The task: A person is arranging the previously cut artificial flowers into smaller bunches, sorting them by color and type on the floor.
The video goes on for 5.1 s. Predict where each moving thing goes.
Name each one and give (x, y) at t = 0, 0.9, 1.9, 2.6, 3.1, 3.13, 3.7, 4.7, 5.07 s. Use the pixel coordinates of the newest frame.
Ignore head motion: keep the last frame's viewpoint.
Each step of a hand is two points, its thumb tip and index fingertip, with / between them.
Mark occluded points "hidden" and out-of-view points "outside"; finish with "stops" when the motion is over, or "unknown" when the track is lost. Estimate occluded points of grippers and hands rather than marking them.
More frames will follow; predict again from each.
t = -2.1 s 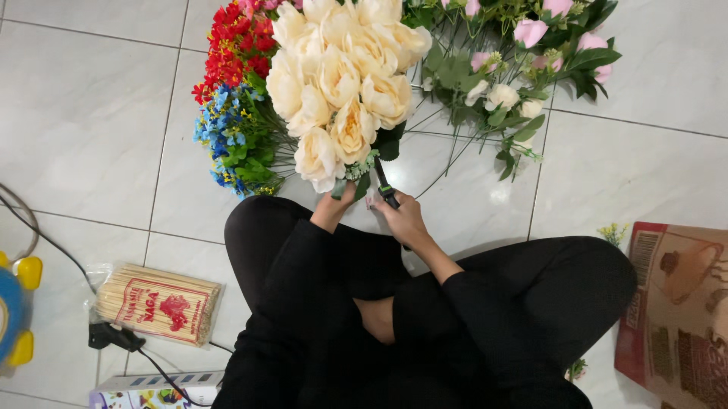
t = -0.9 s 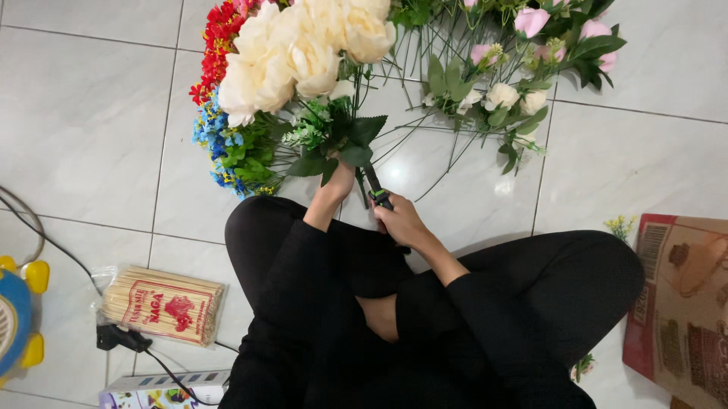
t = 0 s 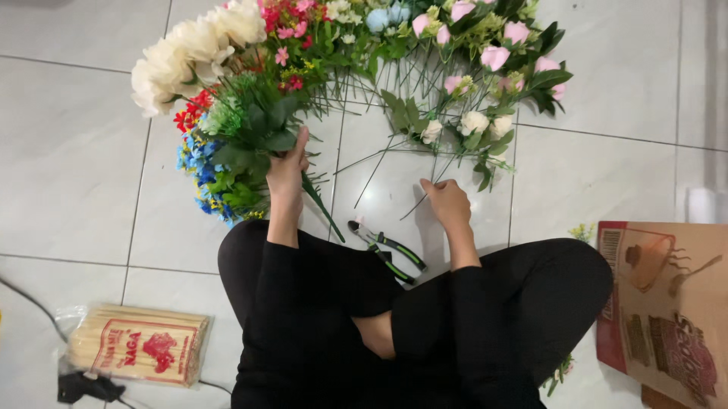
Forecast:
large cream rose bouquet: (233, 97) (380, 83) (413, 104) (277, 105) (299, 105) (301, 101) (335, 114) (292, 121) (257, 138)
small leafy white rose bunch: (461, 132) (499, 137) (494, 122) (571, 101) (582, 129) stops
cream rose stem with sprig: hidden hidden hidden hidden hidden hidden hidden (530, 119) (476, 172)
left hand: (306, 134)/(305, 156) (389, 158)/(381, 158) (401, 187)/(405, 169) (360, 160)/(352, 151) (357, 175)/(357, 166) (359, 177)/(359, 170) (387, 181)/(382, 177) (358, 159)/(377, 165) (332, 155)/(336, 155)
right hand: (418, 184)/(437, 196) (459, 142)/(456, 143) (437, 144)/(431, 143) (521, 125)/(523, 135) (522, 137)/(572, 150) (523, 136)/(573, 150) (409, 154)/(408, 154) (503, 135)/(495, 134) (466, 168)/(459, 168)

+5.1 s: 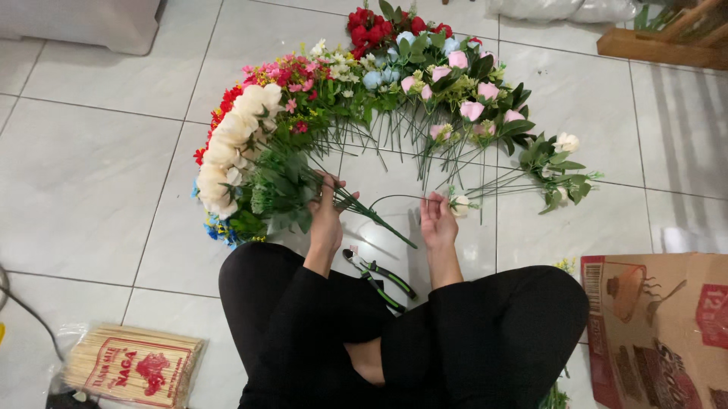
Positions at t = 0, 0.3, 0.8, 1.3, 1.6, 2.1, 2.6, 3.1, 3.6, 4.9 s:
large cream rose bouquet: (264, 165) (299, 156) (275, 174) (306, 173) (293, 168) (302, 179) (298, 164) (323, 171) (338, 180) (294, 158)
black and green cutting pliers: (377, 277) (377, 277) (377, 277) (377, 277) (377, 277) (374, 280) (369, 273) (383, 256) (377, 255) (367, 253)
cream rose stem with sprig: (458, 204) (371, 138) (385, 91) (377, 108) (371, 120) (365, 103) (364, 109) hidden hidden (373, 134)
cream rose stem: hidden hidden (505, 170) (441, 153) (440, 159) (430, 145) (428, 152) (428, 151) (431, 152) (425, 181)
cream rose stem: hidden hidden hidden (341, 179) (502, 178) (482, 210) stops
left hand: (328, 181)/(331, 182) (354, 186)/(347, 184) (357, 188)/(352, 190) (359, 202)/(358, 190) (350, 198)/(352, 181) (348, 195)/(346, 188) (347, 196)/(339, 204) (351, 217)/(349, 212) (348, 245)/(349, 246) (344, 200)/(339, 194)
right hand: (450, 201)/(443, 201) (377, 185)/(383, 171) (441, 187)/(434, 187) (384, 202)/(402, 196) (403, 196)/(402, 203) (377, 291)/(396, 258) (374, 307)/(390, 283) (372, 277)/(371, 268) (371, 279)/(375, 258) (366, 280)/(366, 262)

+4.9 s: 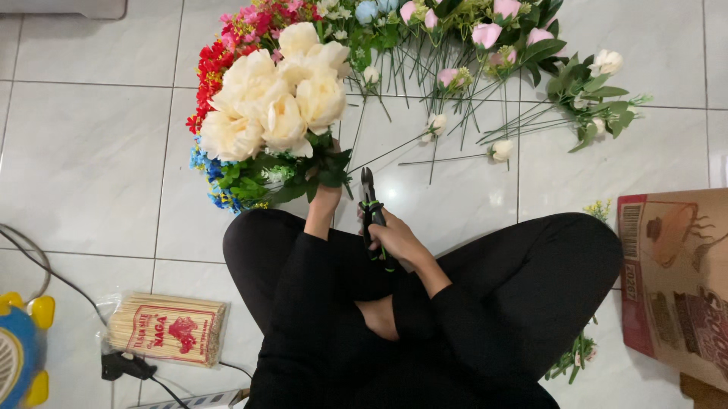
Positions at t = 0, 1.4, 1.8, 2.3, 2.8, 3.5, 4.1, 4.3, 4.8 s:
large cream rose bouquet: (284, 114) (252, 110) (305, 116) (254, 112) (268, 109) (282, 103) (295, 105) (313, 95) (298, 98)
black and green cutting pliers: (371, 210) (363, 209) (361, 214) (377, 211) (392, 227) stops
cream rose stem with sprig: (370, 76) (432, 95) (454, 157) (482, 176) (481, 174) (482, 159) (475, 144) (486, 149) (465, 134)
cream rose stem: (435, 125) (475, 136) (475, 136) (475, 136) (475, 136) (475, 136) (462, 131) (473, 135) (449, 97)
cream rose stem: (499, 151) (499, 151) (499, 151) (499, 151) (499, 151) (499, 151) (460, 135) (473, 140) (438, 126)
left hand: (344, 155)/(339, 149) (305, 162)/(321, 177) (344, 173)/(343, 182) (326, 161)/(326, 161) (316, 168)/(316, 162) (306, 150)/(314, 137) (359, 174)/(338, 146) (364, 166)/(349, 142) (341, 175)/(330, 143)
right hand: (370, 239)/(372, 220) (369, 244)/(371, 212) (364, 243)/(360, 236) (381, 237)/(392, 223) (427, 182)/(424, 205) (436, 162)/(434, 169) (422, 162)/(429, 164) (439, 160)/(448, 165) (413, 139)/(435, 155)

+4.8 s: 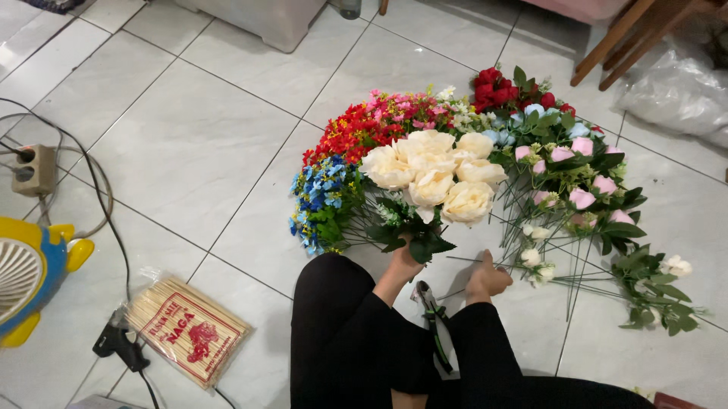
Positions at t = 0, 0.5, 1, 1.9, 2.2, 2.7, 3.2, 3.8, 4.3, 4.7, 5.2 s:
large cream rose bouquet: (430, 184) (394, 184) (413, 191) (406, 188) (411, 189) (428, 192) (429, 190) (408, 178) (406, 183) (408, 191) (386, 180)
cream rose stem with sprig: (540, 270) (564, 259) (621, 296) (685, 261) (686, 262) hidden hidden hidden hidden hidden hidden
cream rose stem: (535, 233) (582, 236) (639, 268) (666, 253) (666, 252) hidden hidden hidden hidden hidden hidden
cream rose stem: (531, 257) (599, 258) (658, 304) (693, 256) (694, 257) hidden hidden hidden hidden hidden hidden
cream rose stem: hidden hidden hidden hidden hidden hidden (605, 221) (550, 270) (542, 187) (531, 190) (488, 183)
cream rose stem: hidden hidden hidden hidden hidden hidden hidden hidden (501, 183) (587, 227) (559, 284)
left hand: (436, 261)/(439, 230) (432, 255)/(421, 231) (428, 256)/(425, 241) (419, 260)/(419, 257) (427, 260)/(423, 245) (451, 262)/(463, 247) (464, 252)/(475, 252) (440, 232)/(447, 243) (439, 243)/(449, 247) (447, 246)/(455, 246) (430, 230)/(433, 229)
right hand: (491, 253)/(504, 275) (537, 279)/(529, 271) (593, 303)/(591, 303) (603, 281)/(602, 282) (593, 271)/(618, 281) (525, 238)/(526, 222) (525, 252)/(516, 248) (512, 267)/(501, 260) (504, 265)/(497, 261) (488, 264)/(487, 265) (496, 280)/(492, 282)

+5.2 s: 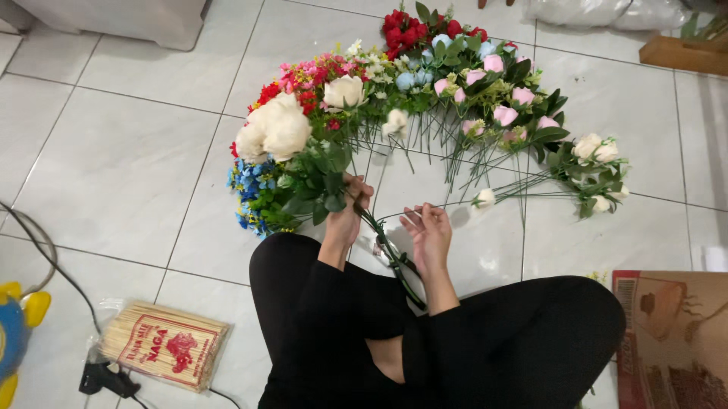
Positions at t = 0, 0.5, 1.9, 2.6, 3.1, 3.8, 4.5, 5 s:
large cream rose bouquet: (298, 148) (277, 150) (332, 153) (351, 162) (364, 163) (376, 168) (328, 146) (334, 154)
black and green cutting pliers: (400, 266) (400, 265) (391, 241) (391, 243) (385, 250) (384, 251) (421, 241) (410, 253)
cream rose stem: (395, 123) (375, 106) (442, 144) (435, 148) (451, 184) (458, 178) (435, 177) (425, 173)
cream rose stem: (485, 198) (428, 175) (441, 179) (442, 183) (443, 192) (448, 192) (452, 190) (456, 194)
left hand: (355, 184)/(359, 182) (324, 175)/(346, 186) (363, 247)/(356, 239) (345, 266)/(339, 262) (340, 273)/(334, 271) (378, 222)/(371, 225) (362, 207)/(371, 195) (377, 199)/(376, 202)
right hand: (431, 212)/(429, 215) (397, 303)/(423, 273) (397, 282)/(391, 254) (396, 280)/(394, 254) (370, 289)/(362, 259) (369, 284)/(363, 263) (396, 274)/(392, 255) (395, 294)/(387, 274)

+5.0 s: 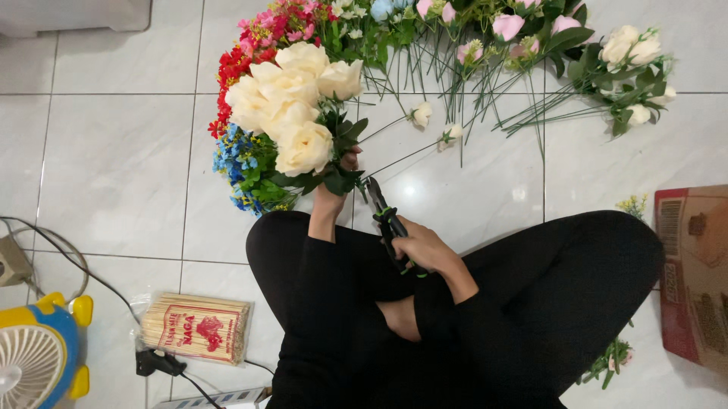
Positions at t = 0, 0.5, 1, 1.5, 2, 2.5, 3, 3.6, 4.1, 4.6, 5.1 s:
large cream rose bouquet: (300, 116) (312, 118) (313, 117) (243, 110) (219, 133) (222, 125) (235, 111) (281, 105) (289, 105) (350, 118) (336, 76)
black and green cutting pliers: (387, 219) (392, 212) (381, 211) (413, 211) (424, 220) stops
cream rose stem: (421, 114) (421, 114) (421, 114) (421, 114) (421, 114) (412, 115) (440, 75) (650, 80) (639, 72) (631, 65) (631, 65)
cream rose stem: (452, 134) (449, 133) (470, 146) (521, 140) (518, 139) (423, 117) (453, 77) (643, 104) (639, 88) (627, 90) (627, 90)
left hand: (358, 158)/(358, 161) (371, 168)/(372, 173) (366, 172)/(365, 156) (318, 149)/(317, 134) (287, 150)/(271, 125) (296, 147)/(280, 119) (313, 151)/(311, 120) (350, 158)/(349, 129) (360, 157)/(358, 130) (412, 189)/(415, 168) (375, 147)/(373, 137)
right hand: (394, 255)/(388, 234) (402, 249)/(398, 238) (387, 245)/(380, 230) (414, 238)/(431, 219) (467, 158)/(463, 168) (371, 138)/(377, 143) (403, 123)/(408, 128) (541, 141)/(561, 138) (575, 109)/(608, 107) (389, 165)/(395, 157) (413, 137)/(422, 131)

